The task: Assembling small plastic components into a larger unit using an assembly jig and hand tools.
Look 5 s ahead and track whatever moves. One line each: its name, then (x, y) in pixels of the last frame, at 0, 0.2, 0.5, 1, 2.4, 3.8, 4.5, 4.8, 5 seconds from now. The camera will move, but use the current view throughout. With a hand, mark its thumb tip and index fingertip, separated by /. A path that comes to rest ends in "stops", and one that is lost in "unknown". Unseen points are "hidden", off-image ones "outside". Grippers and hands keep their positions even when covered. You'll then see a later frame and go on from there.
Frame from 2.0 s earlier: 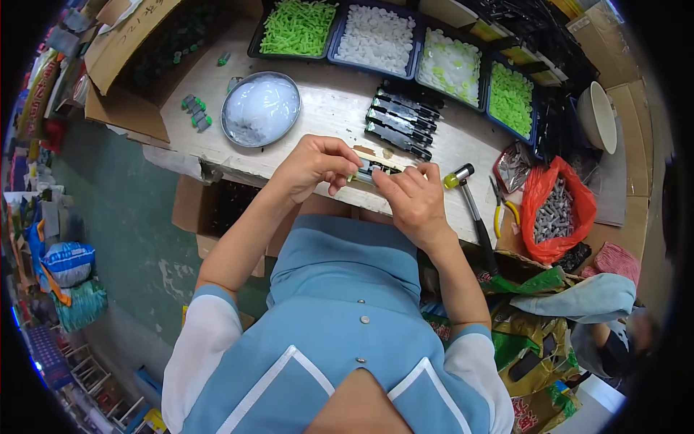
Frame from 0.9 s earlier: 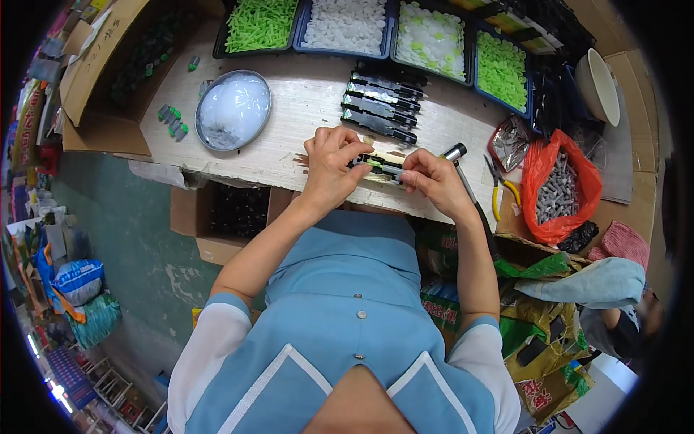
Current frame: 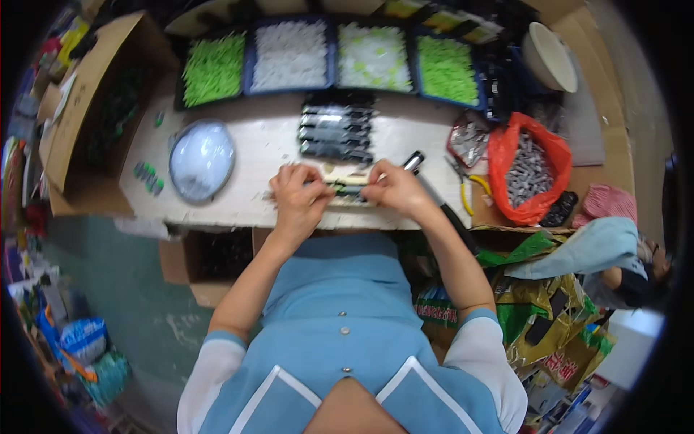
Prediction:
black plastic housing assembly: (347, 191) (346, 194) (343, 195) (347, 190) (334, 188) (338, 189) (339, 190) (325, 186) (312, 179)
black plastic cover half: hidden hidden outside outside (334, 187) (338, 188) (339, 189) hidden hidden
left hand: (328, 196)/(328, 193) (326, 200)/(327, 197) (327, 202)/(329, 199) (330, 196)/(330, 184) (302, 197)/(319, 187) (306, 196)/(325, 178) (308, 199)/(318, 180) (300, 190)/(293, 159) (316, 197)/(296, 167)
right hand: (364, 191)/(373, 184) (406, 117)/(411, 116) (471, 5)/outside outside (423, 185)/(431, 166) (416, 190)/(418, 178) (353, 198)/(361, 178) (338, 206)/(345, 184) (327, 206)/(337, 183)

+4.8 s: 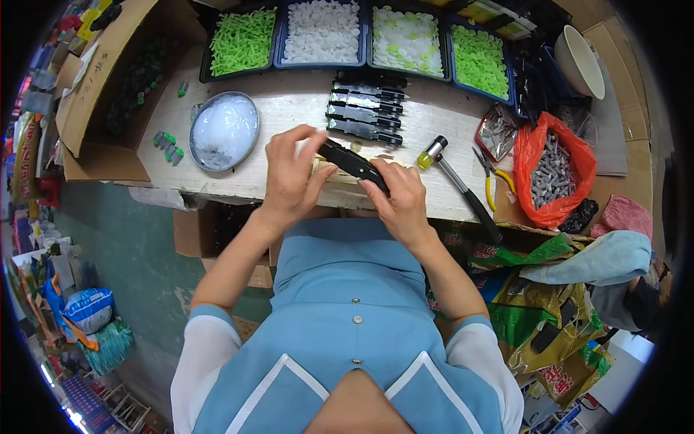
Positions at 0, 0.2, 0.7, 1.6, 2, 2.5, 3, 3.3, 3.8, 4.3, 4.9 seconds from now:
black plastic housing assembly: (352, 164) (339, 156) (320, 178) (336, 184) (333, 181) (326, 184) (318, 188) (331, 189) (334, 190) (321, 182) (308, 182)
yellow-handled pliers: (490, 173) (490, 173) (490, 173) (490, 173) (490, 173) (496, 175) (516, 169) (474, 196) (417, 199) (386, 207) (366, 192)
left hand: (326, 166)/(321, 133) (342, 175)/(323, 143) (322, 189)/(328, 171) (340, 201)/(333, 182) (338, 197)/(333, 180) (335, 204)/(335, 180) (319, 209)/(328, 178) (337, 217)/(328, 176) (326, 216)/(323, 185) (318, 194)/(328, 181) (310, 199)/(301, 165)
right hand: (364, 186)/(372, 164) (352, 185)/(365, 161) (338, 189)/(340, 169) (341, 186)/(341, 181) (340, 185)/(340, 177) (493, 189)/(500, 185) (520, 186)/(512, 199) (485, 221)/(474, 216) (423, 220)/(421, 224) (373, 231)/(380, 227) (347, 221)/(358, 202)

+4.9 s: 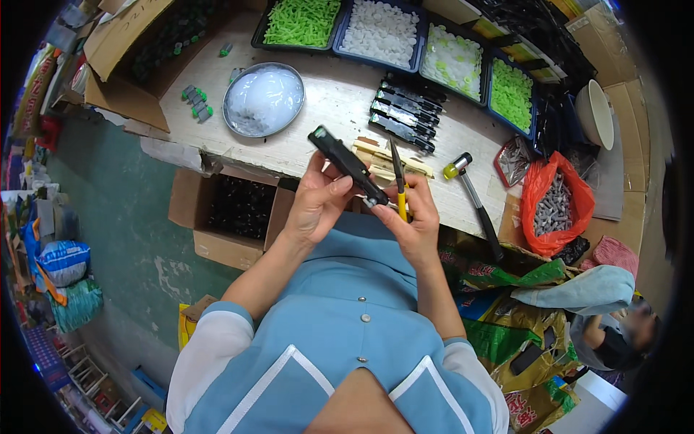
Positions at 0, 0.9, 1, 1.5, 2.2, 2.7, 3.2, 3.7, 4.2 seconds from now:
black plastic housing assembly: (347, 165) (344, 182) (338, 179) (328, 170) (325, 172) (324, 169) (337, 167) (332, 168) (323, 167)
yellow-handled pliers: (400, 187) (423, 165) (423, 160) (421, 144) (406, 135) (414, 144) (422, 151) (413, 143) (408, 134)
left hand: (348, 181)/(343, 148) (335, 214)/(338, 187) (331, 210)/(335, 181) (321, 199)/(324, 173) (318, 199)/(321, 175) (319, 198)/(322, 175) (331, 193)/(337, 173) (326, 194)/(332, 174) (318, 192)/(325, 174)
right hand: (376, 211)/(389, 195) (418, 178)/(433, 184) (419, 170)/(435, 178) (416, 155)/(436, 170) (415, 146)/(437, 152) (428, 149)/(431, 150) (423, 165)/(441, 168) (423, 158)/(435, 157) (424, 149)/(438, 152)

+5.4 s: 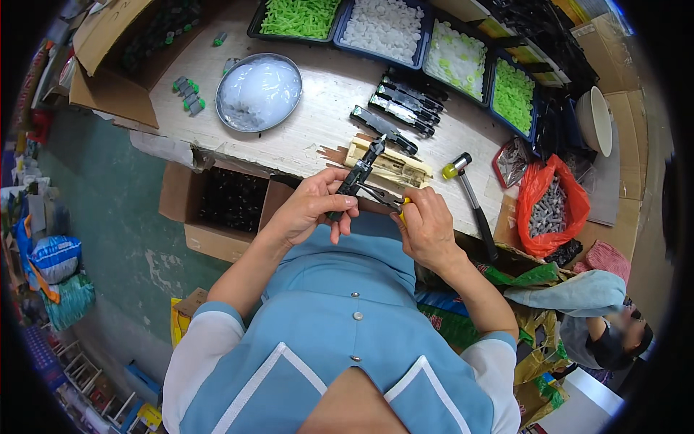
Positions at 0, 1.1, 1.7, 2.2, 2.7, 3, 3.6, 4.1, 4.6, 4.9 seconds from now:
black plastic housing assembly: (358, 175) (367, 183) stops
yellow-handled pliers: (397, 203) (410, 206) (411, 207) (412, 206) (415, 206) (415, 206) (416, 204) (417, 203) (434, 200) (492, 196)
left hand: (353, 199)/(357, 181) (363, 207)/(366, 188) stops
right hand: (397, 218)/(407, 211) (415, 217)/(418, 212) (416, 217)/(419, 212) (419, 216)/(421, 209) (422, 215)/(424, 207) (423, 214)/(425, 207) (423, 212)/(425, 205) (426, 213)/(427, 203) (436, 213)/(438, 203) (481, 202)/(490, 201)

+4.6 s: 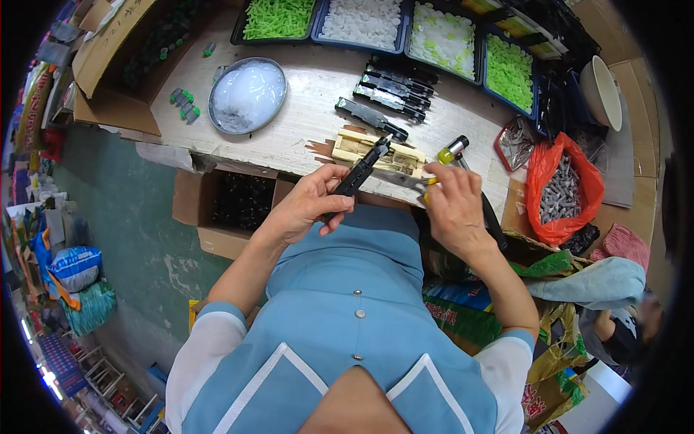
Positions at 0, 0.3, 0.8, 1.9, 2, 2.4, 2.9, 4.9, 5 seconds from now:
black plastic housing assembly: (358, 175) (355, 177) (363, 184) (365, 202) stops
yellow-handled pliers: (421, 186) (493, 180) (504, 186) stops
left hand: (353, 199)/(356, 177) (351, 195)/(352, 180) (350, 192)/(354, 188) (356, 207)/(363, 200) (357, 206)/(362, 200) (352, 215)/(364, 195) (355, 207)/(363, 193) (356, 221)/(363, 183) (355, 221)/(363, 183)
right hand: (432, 201)/(433, 190) (484, 187)/(495, 186) (496, 187)/(506, 183) (388, 208)/(392, 189) (388, 210)/(391, 191) (388, 213)/(391, 195) (387, 214)/(393, 198) (377, 218)/(388, 200) (377, 218)/(388, 199)

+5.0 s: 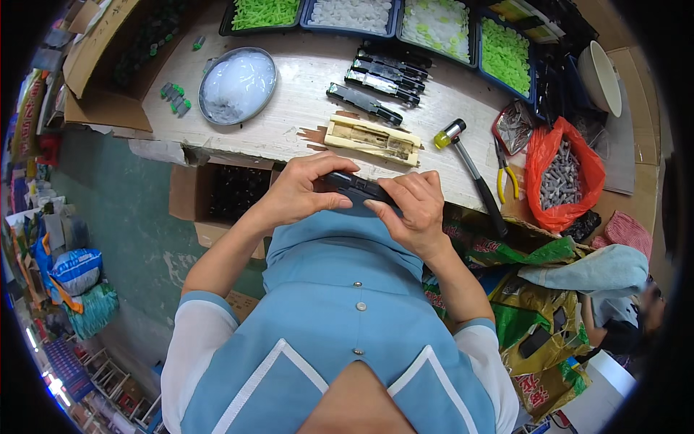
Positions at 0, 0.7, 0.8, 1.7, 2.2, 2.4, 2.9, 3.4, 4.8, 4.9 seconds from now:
left hand: (350, 208)/(357, 169) (353, 200)/(358, 167) (351, 201)/(355, 174) (349, 201)/(347, 179) (333, 183)/(334, 171) (342, 200)/(346, 175) (349, 196)/(345, 175) (349, 191)/(347, 168) (342, 177)/(351, 191) (343, 177)/(352, 192)
right hand: (373, 204)/(383, 185) (367, 206)/(377, 181) (368, 202)/(376, 181) (368, 206)/(378, 186) (380, 208)/(387, 180) (378, 208)/(382, 186) (385, 199)/(390, 182) (386, 198)/(396, 180) (392, 183)/(383, 175) (379, 200)/(381, 177)

